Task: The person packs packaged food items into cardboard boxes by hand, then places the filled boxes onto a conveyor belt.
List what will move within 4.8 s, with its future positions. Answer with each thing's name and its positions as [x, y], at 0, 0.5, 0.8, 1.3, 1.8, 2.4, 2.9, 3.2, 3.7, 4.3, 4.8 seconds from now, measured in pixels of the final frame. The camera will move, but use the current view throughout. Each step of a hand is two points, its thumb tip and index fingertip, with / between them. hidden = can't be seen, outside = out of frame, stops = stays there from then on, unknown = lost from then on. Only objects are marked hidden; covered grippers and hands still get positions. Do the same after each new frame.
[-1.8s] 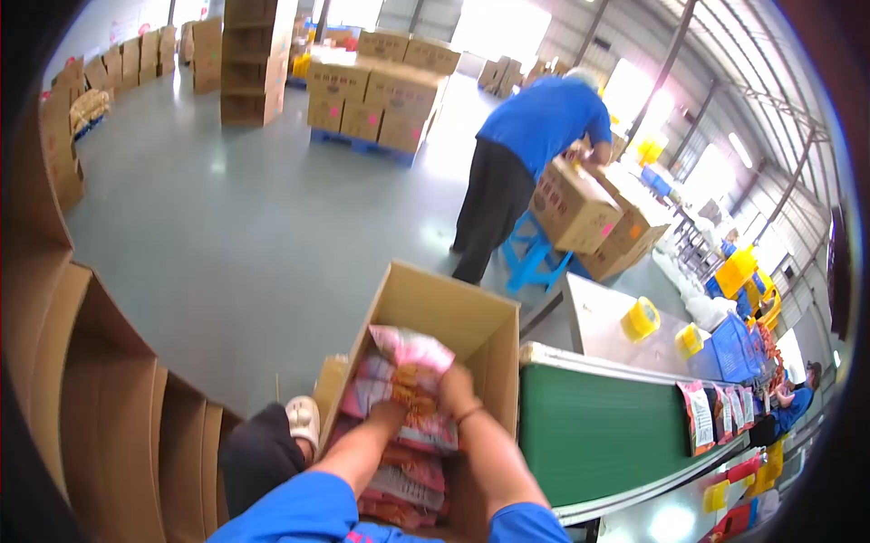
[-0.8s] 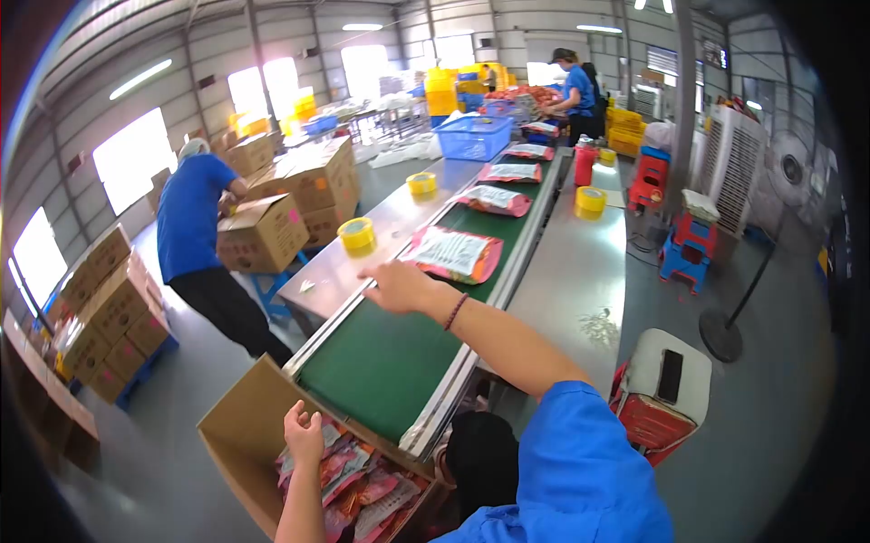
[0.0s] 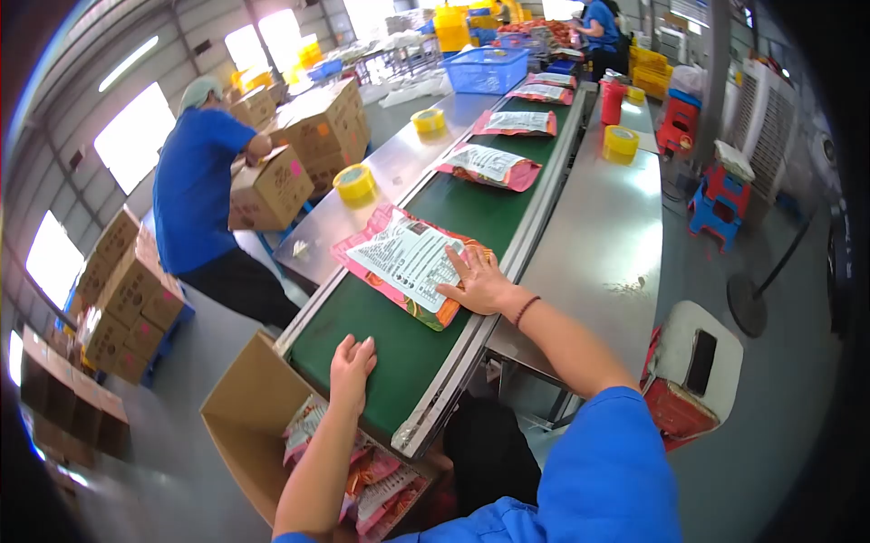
pink noodle packet: [408, 263] [384, 288] [249, 371] [303, 423] [298, 436] [291, 427] [287, 429] [287, 429] [287, 429] [287, 429] hidden
pink noodle packet: [489, 166] [455, 187] [445, 189] [231, 295] [303, 399] [292, 391] stops
pink noodle packet: [517, 124] [517, 124] [517, 124] [517, 124] [517, 124] [517, 124] [423, 239] [423, 264] [409, 286] [377, 500] [360, 499]
pink noodle packet: [542, 94] [542, 94] [542, 94] [542, 94] [542, 94] [542, 94] [542, 94] [542, 94] [542, 94] [403, 239] [295, 490]
left hand: [368, 341]/[354, 338] [366, 295]/[356, 305] [238, 377]/[237, 365] [293, 412]/[290, 399] [308, 426]/[310, 422] [294, 429]/[274, 414] [338, 359]/[327, 347] [350, 312]/[356, 321] [350, 321]/[345, 317] [335, 513]/[336, 493] [362, 528]/[357, 500]
right hand: [439, 291]/[454, 248] [447, 213]/[426, 169] [449, 208]/[441, 181] [236, 326]/[230, 312] [308, 402]/[311, 396] [295, 290]/[296, 255] [428, 282]/[443, 231] [433, 340]/[425, 275] [414, 232]/[406, 190] [379, 238]/[393, 234] [316, 483]/[314, 476]

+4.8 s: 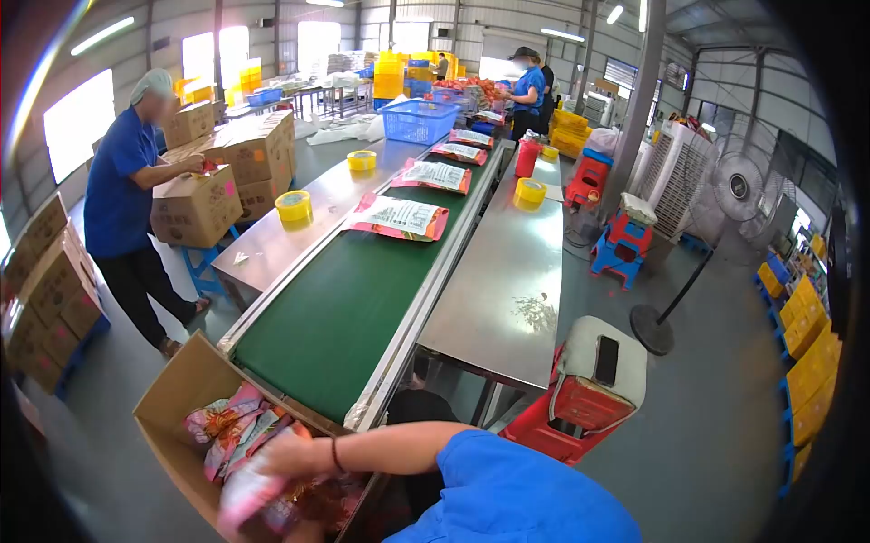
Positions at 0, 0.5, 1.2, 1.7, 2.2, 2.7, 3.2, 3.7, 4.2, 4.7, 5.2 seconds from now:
pink noodle packet: [310, 505] [328, 512] [365, 502] [409, 449] hidden hidden hidden hidden hidden hidden hidden
pink noodle packet: [258, 486] [292, 489] [329, 468] [370, 407] [409, 368] [409, 368] hidden hidden hidden hidden hidden
pink noodle packet: [398, 216] [398, 216] [398, 216] [398, 216] [372, 240] [306, 300] [352, 426] [367, 432] [367, 432] [367, 432] hidden
pink noodle packet: [434, 175] [434, 175] [434, 175] [434, 175] [434, 175] [417, 191] [367, 148] [341, 344] [350, 317] [384, 255] [384, 255]
pink noodle packet: [459, 152] [459, 152] [459, 152] [459, 152] [459, 152] [459, 152] [459, 152] [459, 152] [459, 152] [389, 234] [356, 273]
pink noodle packet: [470, 137] [470, 137] [470, 137] [470, 137] [470, 137] [470, 137] [470, 137] [470, 137] [470, 137] [470, 137] [425, 185]
left hand: [330, 513]/[316, 493] [298, 499]/[294, 493] [341, 493]/[317, 474] [407, 438]/[358, 446] [345, 237]/[355, 259] [341, 232]/[317, 238] [355, 400]/[350, 375] [368, 349]/[351, 329] [394, 298]/[366, 288] [410, 183]/[374, 215] [395, 186]/[376, 190]
right hand: [276, 479]/[273, 473] [329, 488]/[320, 485] [341, 468]/[327, 458] [392, 319]/[369, 309] [442, 241]/[433, 199] [435, 188]/[421, 159] [403, 124]/[383, 106] [372, 362]/[336, 366] [439, 109]/[434, 97] [458, 206]/[447, 164] [454, 157]/[447, 126]

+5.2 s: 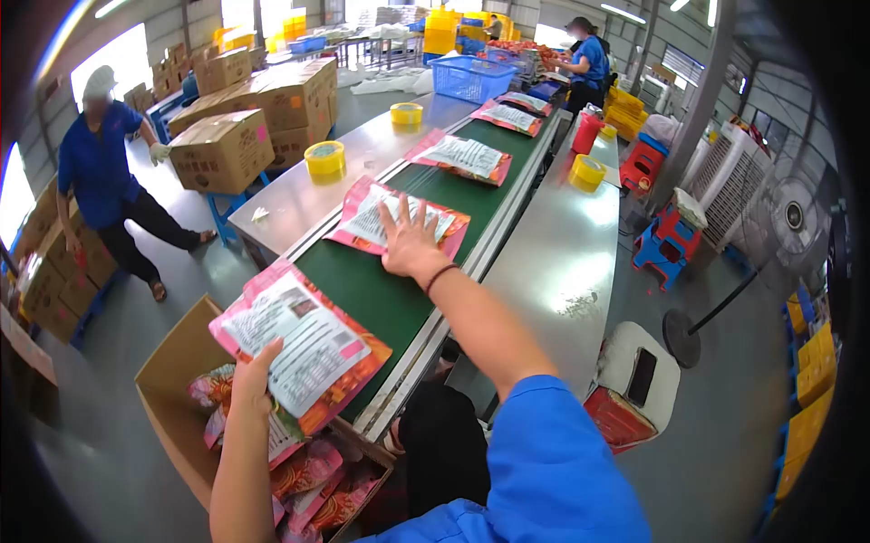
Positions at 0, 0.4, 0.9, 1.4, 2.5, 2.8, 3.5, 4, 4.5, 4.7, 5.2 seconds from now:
pink noodle packet: [299, 350] [281, 364] [268, 395] [250, 403] hidden hidden hidden [307, 353] stops
pink noodle packet: [401, 224] [388, 231] [246, 216] [256, 361] [302, 310] stops
pink noodle packet: [462, 156] [462, 156] [462, 156] [462, 156] [349, 248] [318, 273] [306, 273] [243, 295] [262, 321] [259, 332] [269, 318]
pink noodle packet: [508, 118] [508, 118] [508, 118] [508, 118] [508, 118] [508, 118] [508, 118] [455, 155] [177, 236] [261, 283] [264, 279]
left hand: [280, 345]/[273, 330] [260, 369]/[252, 351] [257, 398]/[260, 387] [258, 392]/[249, 387] [331, 285]/[295, 285] [315, 286]/[315, 284] [304, 265]/[291, 267] [230, 304]/[227, 272] [254, 321]/[257, 324] [256, 336]/[260, 320] [261, 343]/[253, 307]
right hand: [389, 253]/[386, 203] [393, 242]/[383, 208] [222, 247]/[205, 206] [272, 374]/[264, 363] [384, 305]/[389, 228] [385, 290]/[390, 234] [457, 202]/[461, 166] [465, 169]/[445, 137] [235, 223]/[209, 219] [270, 292]/[250, 286] [396, 125]/[399, 74]

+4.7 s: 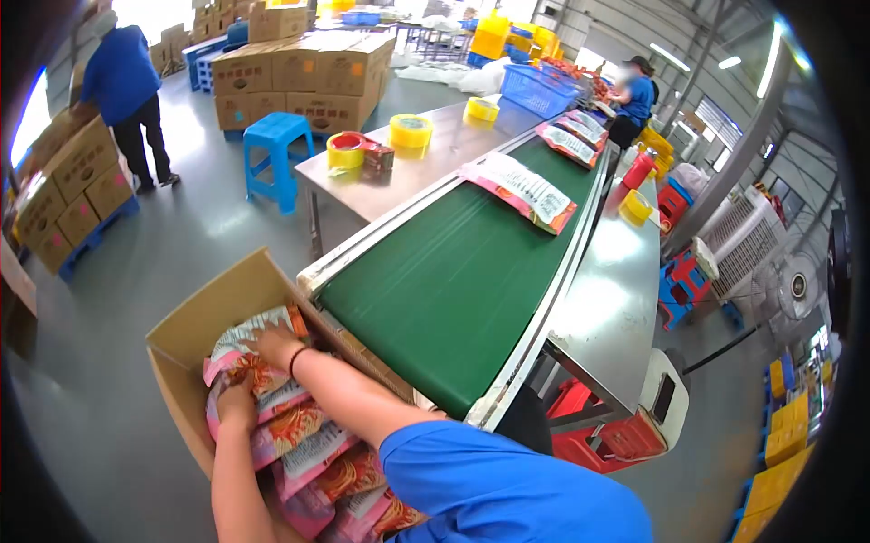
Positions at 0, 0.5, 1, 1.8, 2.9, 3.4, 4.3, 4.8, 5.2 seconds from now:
pink noodle packet: [519, 190] [519, 190] [484, 225] [436, 287] [308, 476] [419, 470] [419, 470] [419, 470] hidden
pink noodle packet: [567, 145] [567, 145] [567, 145] [567, 145] [567, 145] [482, 233] [647, 264] [702, 286] [702, 286]
pink noodle packet: [582, 129] [582, 129] [582, 129] [582, 129] [582, 129] [582, 129] [582, 129] [476, 223] [511, 210]
left hand: [247, 397]/[250, 377] [251, 403]/[243, 365] [255, 405]/[236, 376] [358, 453]/[327, 413] [270, 501]/[228, 483] [264, 497]/[229, 482] [266, 509]/[228, 492] outside outside
right hand: [261, 351]/[239, 340] [425, 228]/[439, 150] [496, 275]/[512, 216] [445, 345]/[451, 281] [378, 489]/[322, 464] [502, 308]/[514, 232] [637, 303]/[648, 275] [513, 272]/[535, 215] [586, 246]/[602, 200]

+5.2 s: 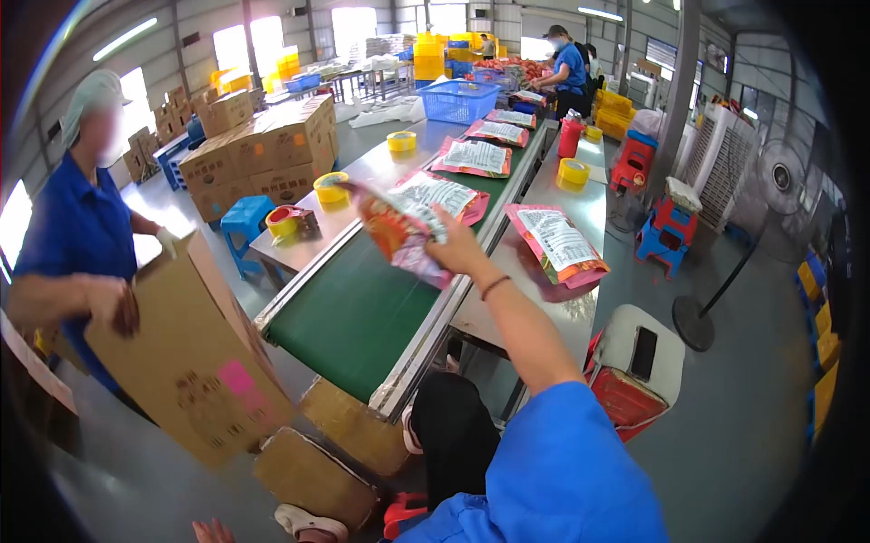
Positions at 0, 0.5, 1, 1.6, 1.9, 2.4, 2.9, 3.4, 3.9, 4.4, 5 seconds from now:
pink noodle packet: [401, 233] [526, 292] [529, 298] stops
pink noodle packet: [442, 197] [442, 197] [404, 239] [450, 188] [554, 192] [573, 230] stops
pink noodle packet: [474, 157] [474, 157] [474, 157] [474, 157] [474, 157] [474, 157] [389, 217] [537, 239] [526, 261] [539, 248] [539, 248]
pink noodle packet: [498, 132] [498, 132] [498, 132] [498, 132] [498, 132] [498, 132] [498, 132] [498, 132] [498, 132] [498, 132] [359, 271]
open cardboard box: hidden hidden hidden hidden hidden hidden hidden hidden [144, 378] [207, 425] [235, 422]
left hand: [198, 531]/[202, 522] [209, 498]/[208, 488] [218, 486]/[205, 476] unknown
right hand: [431, 244]/[436, 200] [549, 349]/[560, 306] [384, 292]/[391, 241] [473, 186]/[470, 174] [581, 239]/[573, 208] [449, 276]/[448, 226] [417, 216]/[401, 196] [564, 261]/[548, 239] [541, 284]/[524, 267] [415, 281]/[413, 240] [379, 287]/[374, 256]

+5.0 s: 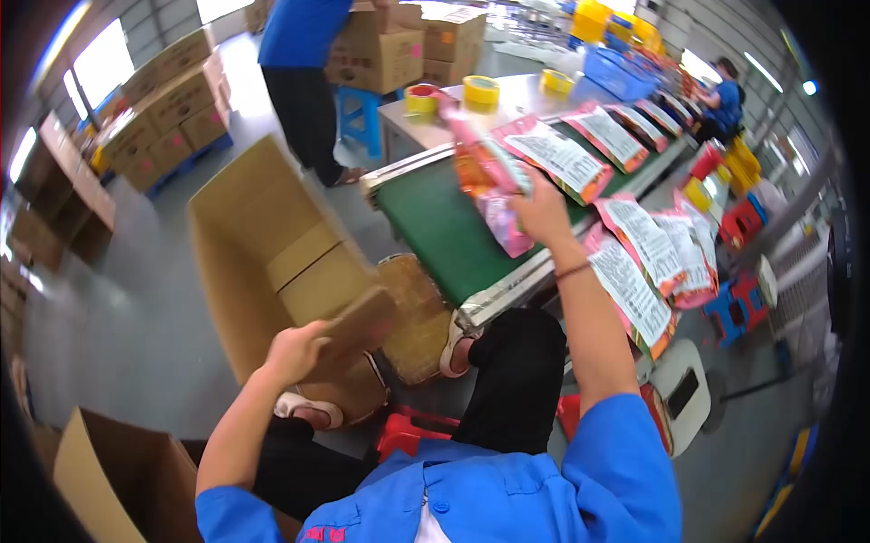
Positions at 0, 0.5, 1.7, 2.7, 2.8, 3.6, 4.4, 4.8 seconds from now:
pink noodle packet: [489, 176] [586, 178] [571, 207] [391, 364] [382, 349] [387, 366] [387, 366] hidden
pink noodle packet: [555, 156] [555, 156] [411, 229] [373, 398] [365, 376] [394, 395] [394, 395] hidden
pink noodle packet: [608, 136] [608, 136] [608, 136] [608, 136] [608, 136] [354, 279] [327, 342] [342, 333]
pink noodle packet: [639, 125] [639, 125] [639, 125] [639, 125] [639, 125] [526, 177] [363, 324] [367, 320]
open cardboard box: [285, 271] [326, 278] [350, 310] stops
left hand: [322, 342]/[324, 325] [363, 402]/[378, 387] [403, 230]/[411, 237] [409, 394]/[408, 388] [400, 386]/[403, 384] [341, 253]/[342, 243] [366, 361]/[364, 351] [374, 349]/[371, 341]
right hand: [514, 198]/[521, 167] [607, 206]/[608, 183] [609, 226]/[579, 214] [410, 374]/[394, 362] [388, 371]/[390, 367] [521, 168]/[518, 143] [364, 333]/[356, 321] [364, 338]/[365, 338]

